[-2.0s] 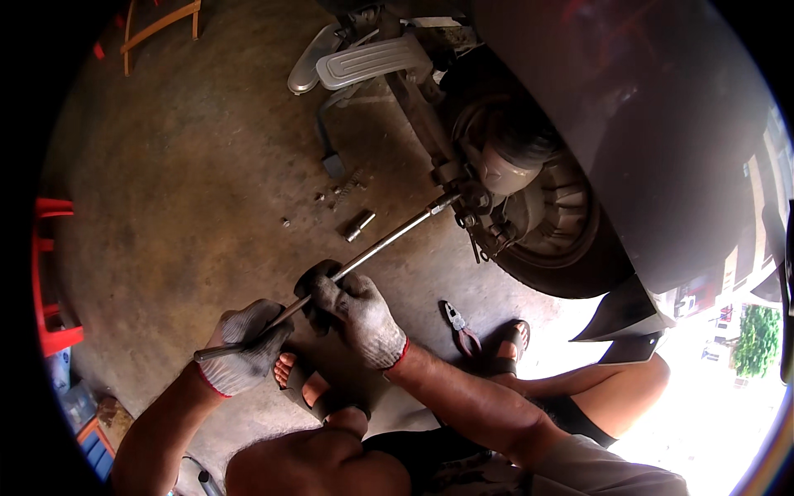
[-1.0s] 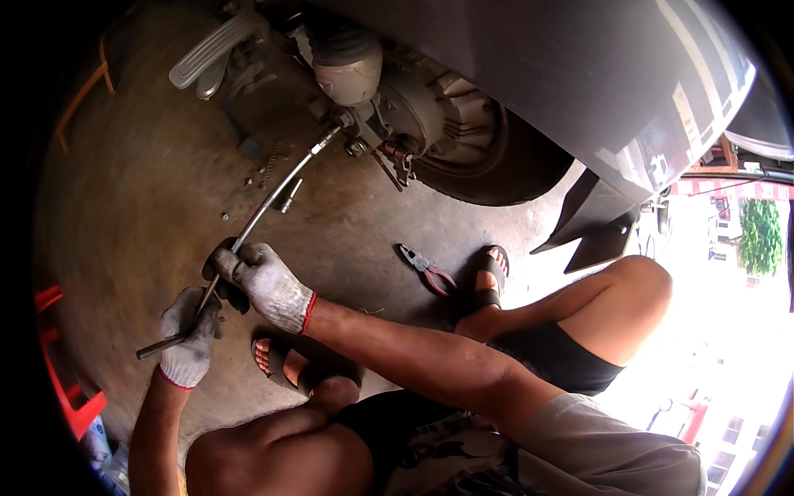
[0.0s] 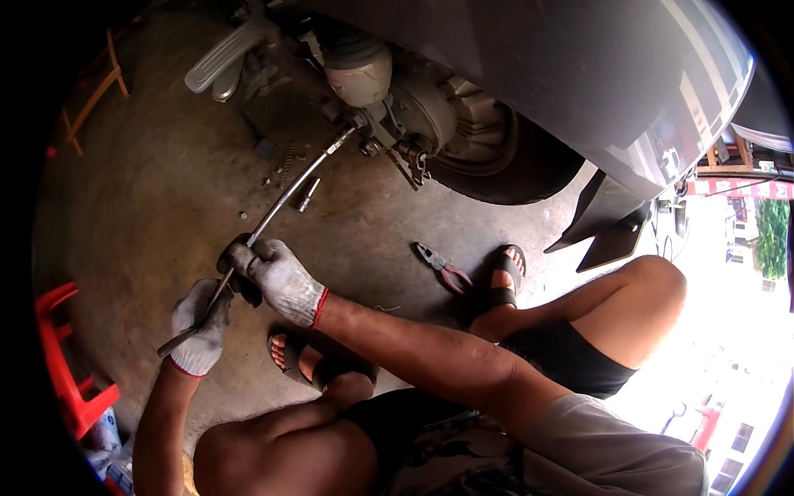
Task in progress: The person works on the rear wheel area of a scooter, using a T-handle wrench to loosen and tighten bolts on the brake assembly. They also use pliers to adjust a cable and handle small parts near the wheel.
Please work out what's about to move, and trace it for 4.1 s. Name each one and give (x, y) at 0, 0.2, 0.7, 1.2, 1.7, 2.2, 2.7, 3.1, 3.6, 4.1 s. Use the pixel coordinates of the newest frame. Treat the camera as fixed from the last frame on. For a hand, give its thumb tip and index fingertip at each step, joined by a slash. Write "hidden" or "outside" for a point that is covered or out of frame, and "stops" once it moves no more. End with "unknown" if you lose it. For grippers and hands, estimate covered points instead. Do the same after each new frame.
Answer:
T-handle socket wrench: (267, 219) (270, 226) (383, 259) (387, 255) stops
small coil spring: (289, 161) (289, 161) (289, 161) (289, 161) (289, 161) (354, 188) (431, 222) (428, 206) (407, 171) hidden
left hand: (222, 296)/(225, 297) (234, 299)/(237, 299) (311, 277)/(305, 270) (347, 194)/(350, 189) (292, 188)/(279, 189) (334, 242)/(338, 242) (333, 218)/(333, 214) (288, 234)/(284, 227) (389, 179)/(400, 172) (412, 164)/(411, 153)
right hand: (233, 244)/(228, 270) (241, 248)/(239, 272) (373, 259)/(365, 271) (419, 249)/(410, 257) (395, 251)/(385, 257) (355, 235)/(347, 235) (434, 249)/(430, 248) (439, 229)/(432, 226) (425, 197)/(421, 189) (421, 177)/(422, 163)

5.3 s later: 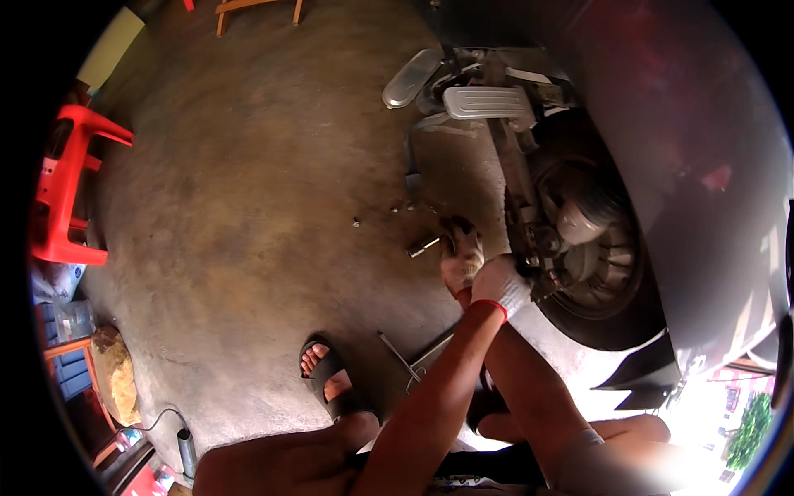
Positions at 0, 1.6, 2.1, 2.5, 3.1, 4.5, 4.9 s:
left hand: (532, 269)/(521, 268) (533, 266)/(525, 270) (527, 280)/(524, 277) (521, 279)/(519, 274) (525, 282)/(523, 276) (518, 267)/(516, 258) (511, 257)/(516, 251)
right hand: (446, 240)/(448, 222) (533, 333)/(534, 313) (527, 329)/(529, 314) (523, 321)/(524, 311) (515, 292)/(524, 296) (522, 292)/(540, 286) (519, 290)/(540, 283)

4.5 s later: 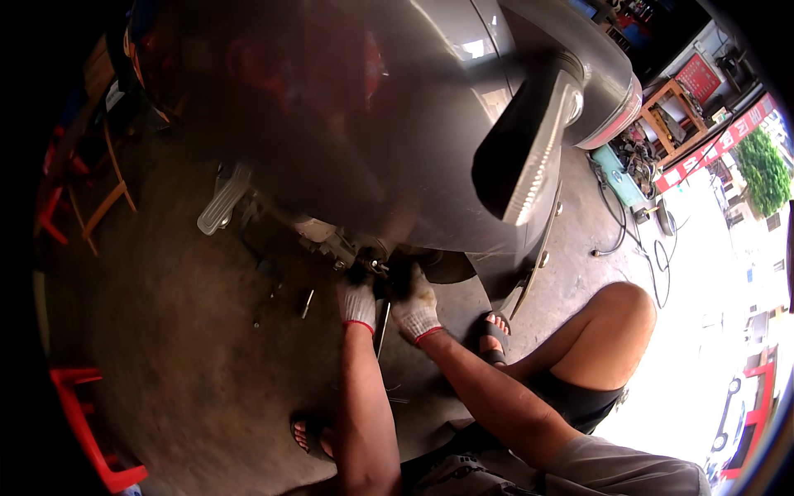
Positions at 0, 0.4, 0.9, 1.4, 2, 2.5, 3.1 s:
left hand: (372, 265)/(371, 259) (362, 263)/(364, 255) (365, 264)/(362, 254) (361, 263)/(364, 261) (325, 281)/(329, 280) (290, 293)/(282, 284) (366, 296)/(372, 290)
right hand: (386, 281)/(399, 264) (383, 283)/(398, 262) (380, 285)/(392, 264) (376, 284)/(390, 264) (371, 283)/(381, 257) (389, 317)/(386, 314) (386, 300)/(379, 290)

